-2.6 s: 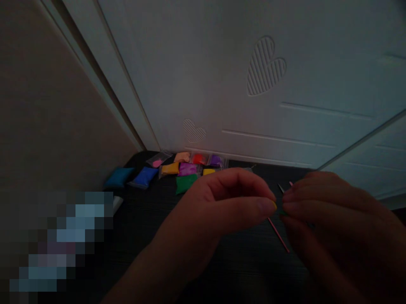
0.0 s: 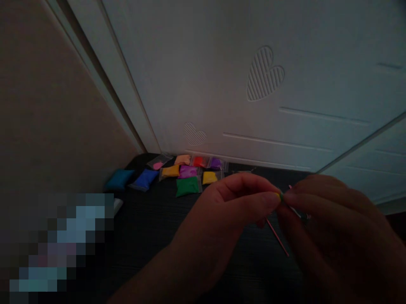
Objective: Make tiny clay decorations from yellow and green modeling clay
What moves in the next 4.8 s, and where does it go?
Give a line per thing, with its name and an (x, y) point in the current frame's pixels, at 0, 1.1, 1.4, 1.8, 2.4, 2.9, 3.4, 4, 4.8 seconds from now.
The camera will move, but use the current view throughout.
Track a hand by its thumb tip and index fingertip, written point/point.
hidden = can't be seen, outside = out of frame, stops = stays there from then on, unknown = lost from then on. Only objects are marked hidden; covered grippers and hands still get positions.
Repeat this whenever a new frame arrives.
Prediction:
small yellow and green clay piece: (281, 198) (275, 192) (275, 191) (272, 189) (272, 190) (277, 195) (283, 197) stops
left hand: (279, 199)/(282, 195) (275, 194)/(273, 188) (272, 194)/(274, 190) (269, 191)/(271, 188) (268, 191)/(269, 188) (270, 192)/(273, 190) (278, 200)/(281, 193) (270, 204)/(283, 193) (265, 203)/(279, 198)
right hand: (284, 211)/(283, 202) (272, 210)/(279, 197) (273, 209)/(280, 201) (275, 207)/(282, 197) (271, 206)/(276, 197) (278, 212)/(284, 201) (291, 206)/(294, 196) (285, 209)/(290, 199) (282, 210)/(287, 200)

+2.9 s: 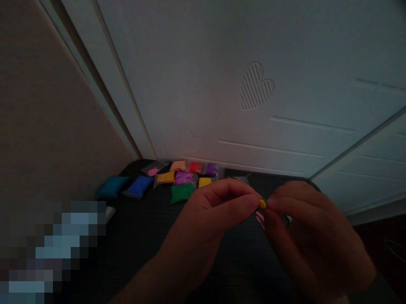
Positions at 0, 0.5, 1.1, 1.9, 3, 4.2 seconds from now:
left hand: (256, 200)/(258, 198) (262, 208)/(264, 202) (256, 212)/(265, 202) (251, 211)/(263, 207) (247, 214)/(273, 210) (248, 217)/(265, 213)
right hand: (265, 219)/(267, 209) (275, 214)/(275, 205) (270, 216)/(272, 207) (268, 218)/(270, 208) (269, 210)/(267, 209) (263, 212)/(262, 211)

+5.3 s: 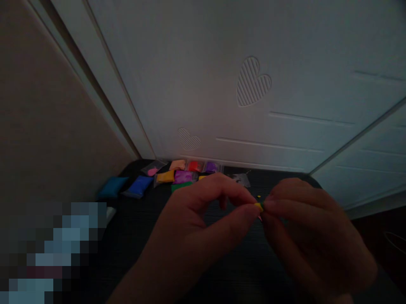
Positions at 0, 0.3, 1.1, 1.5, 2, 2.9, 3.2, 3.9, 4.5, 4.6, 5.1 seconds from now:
small yellow and green clay piece: (260, 206) (259, 205) (262, 206) (260, 215) (259, 215) (257, 213) (257, 214) (262, 213) (261, 215) (261, 215) (251, 214)
left hand: (254, 212)/(256, 212) (252, 209)/(255, 209) (248, 210)/(253, 198) (251, 223)/(264, 212) (249, 224)/(261, 219) (246, 220)/(260, 214) (246, 220)/(262, 216) (242, 219)/(265, 212) (246, 218)/(264, 215) (245, 217)/(264, 213) (247, 220)/(257, 214)
right hand: (264, 219)/(267, 206) (262, 218)/(265, 206) (267, 221)/(268, 207) (267, 226)/(265, 214) (266, 226)/(263, 216) (267, 225)/(265, 217) (266, 226)/(264, 216) (264, 219)/(264, 214) (260, 215)/(260, 212) (261, 215)/(262, 213) (265, 209)/(264, 209)

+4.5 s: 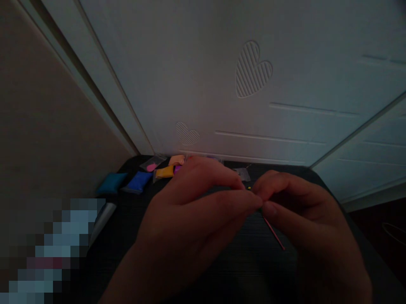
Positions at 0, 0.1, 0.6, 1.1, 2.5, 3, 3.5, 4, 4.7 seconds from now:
small yellow and green clay piece: (261, 208) (261, 208) (251, 207) (245, 205) hidden (261, 220) (264, 211) (261, 221) (261, 236)
left hand: (245, 211)/(265, 207) (245, 210)/(265, 206) (246, 213)/(257, 207) (252, 217)/(252, 210) (257, 244)/(256, 233) (259, 245)/(258, 221) (267, 226)/(261, 212) (262, 229)/(257, 219) (266, 247)/(260, 237)
right hand: (260, 207)/(260, 205) (261, 208)/(262, 206) (265, 201)/(265, 201) (276, 215)/(274, 214) (262, 248)/(240, 231) (264, 235)/(255, 222) (264, 226)/(257, 208) (271, 238)/(255, 212) (274, 248)/(268, 239)

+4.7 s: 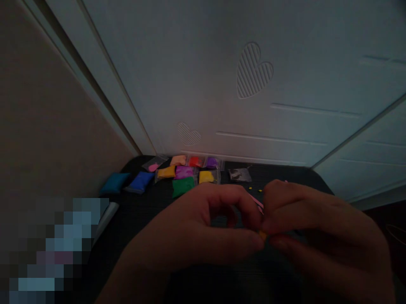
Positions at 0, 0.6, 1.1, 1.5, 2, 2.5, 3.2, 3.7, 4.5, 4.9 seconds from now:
small yellow and green clay piece: (262, 236) (268, 221) (270, 213) (270, 214) (272, 213) (271, 215) (271, 214) (272, 213) stops
left hand: (267, 246)/(261, 237) (255, 222)/(257, 212) (248, 226)/(262, 210) (256, 222)/(264, 211) (255, 217)/(269, 211) (259, 220)/(270, 213) (264, 217)/(270, 208) (262, 215)/(270, 206) (263, 220)/(272, 208) (264, 221)/(274, 208)
right hand: (275, 248)/(269, 239) (278, 229)/(274, 221) (276, 223)/(274, 215) (280, 224)/(276, 216) (274, 224)/(273, 213) (270, 221)/(272, 215) (274, 223)/(273, 216) (272, 222)/(272, 215) (277, 223)/(276, 209) (277, 224)/(278, 213)

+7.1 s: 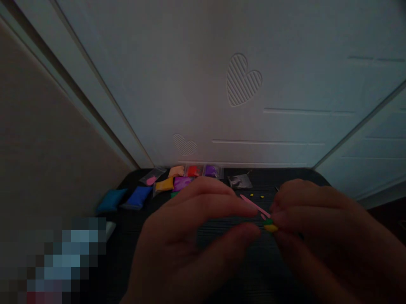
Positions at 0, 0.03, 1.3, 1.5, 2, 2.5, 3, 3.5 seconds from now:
small yellow and green clay piece: (270, 226) (270, 226) (258, 223) (259, 224) (255, 223) (255, 219) (266, 227) (268, 228)
left hand: (250, 232)/(266, 217) (249, 231)/(263, 216) (255, 223)/(261, 219) (255, 225)/(261, 221) (254, 219)/(258, 219) (252, 219)/(258, 219) (254, 231)/(266, 224) (257, 237)/(265, 225)
right hand: (280, 244)/(277, 228) (280, 245)/(276, 228) (270, 241)/(264, 223) (262, 246)/(258, 217) (260, 241)/(253, 218) (264, 243)/(257, 215) (282, 250)/(274, 223) (276, 244)/(274, 227)

